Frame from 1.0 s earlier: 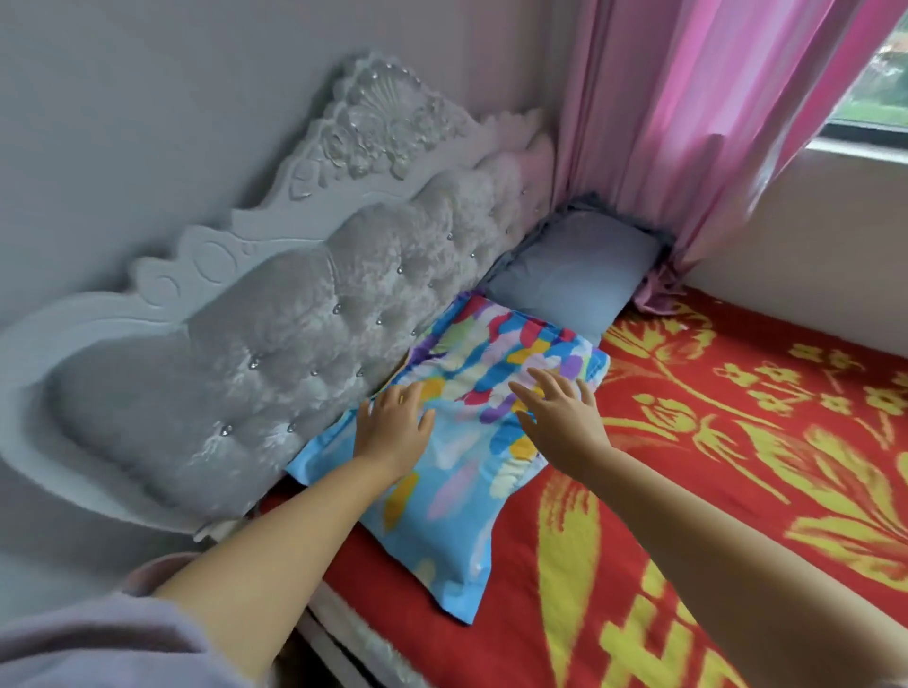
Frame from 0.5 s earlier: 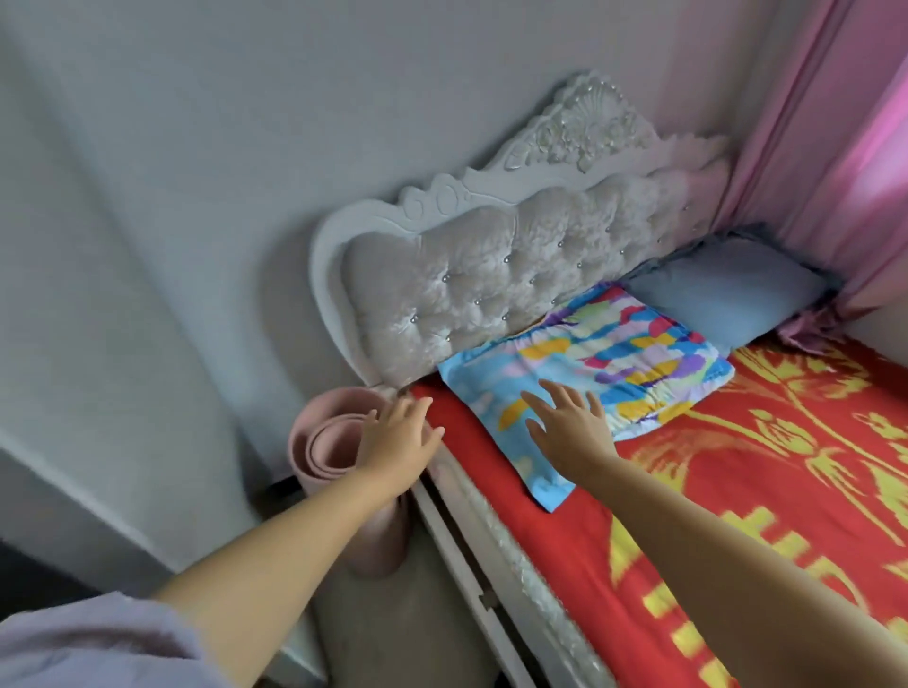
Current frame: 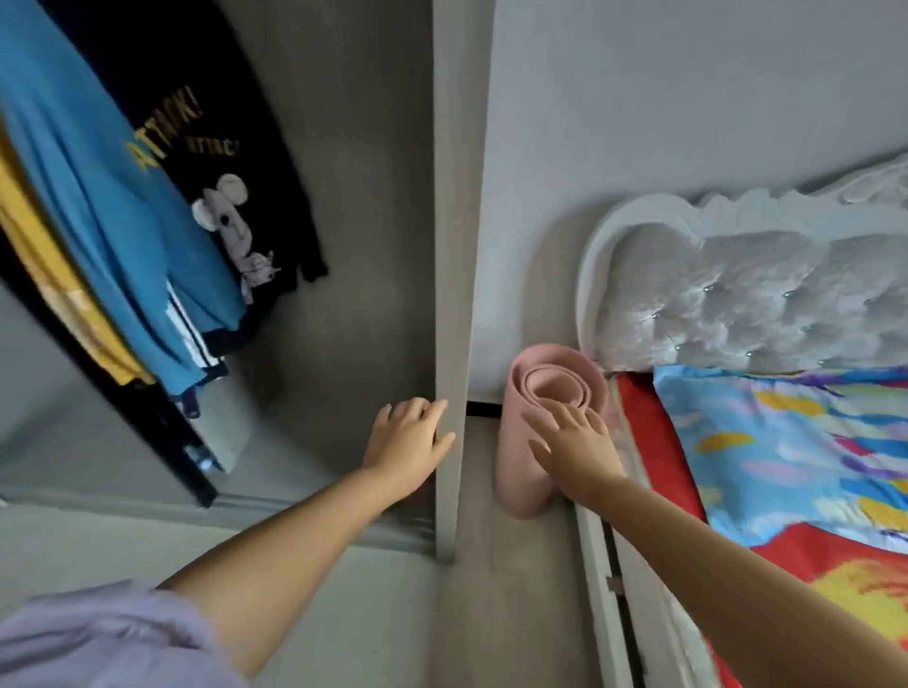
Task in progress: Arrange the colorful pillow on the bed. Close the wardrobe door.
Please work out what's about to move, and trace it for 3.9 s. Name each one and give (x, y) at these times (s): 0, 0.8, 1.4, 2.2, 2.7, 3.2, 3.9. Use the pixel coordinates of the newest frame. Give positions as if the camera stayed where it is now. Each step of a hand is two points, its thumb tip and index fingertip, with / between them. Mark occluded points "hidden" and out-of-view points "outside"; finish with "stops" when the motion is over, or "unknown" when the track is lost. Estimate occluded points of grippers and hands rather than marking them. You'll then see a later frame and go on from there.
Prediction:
gray sliding wardrobe door with white stripe: (71, 411) (71, 411) outside outside (7, 160) (164, 172) (261, 176)
left hand: (451, 429)/(442, 397) outside outside outside (49, 221)/(31, 140) (209, 240)/(194, 147) (295, 236)/(287, 149)
right hand: (531, 439)/(521, 409) outside outside outside/(25, 148) (162, 181)/(173, 132) (267, 211)/(254, 140) (347, 216)/(339, 143)

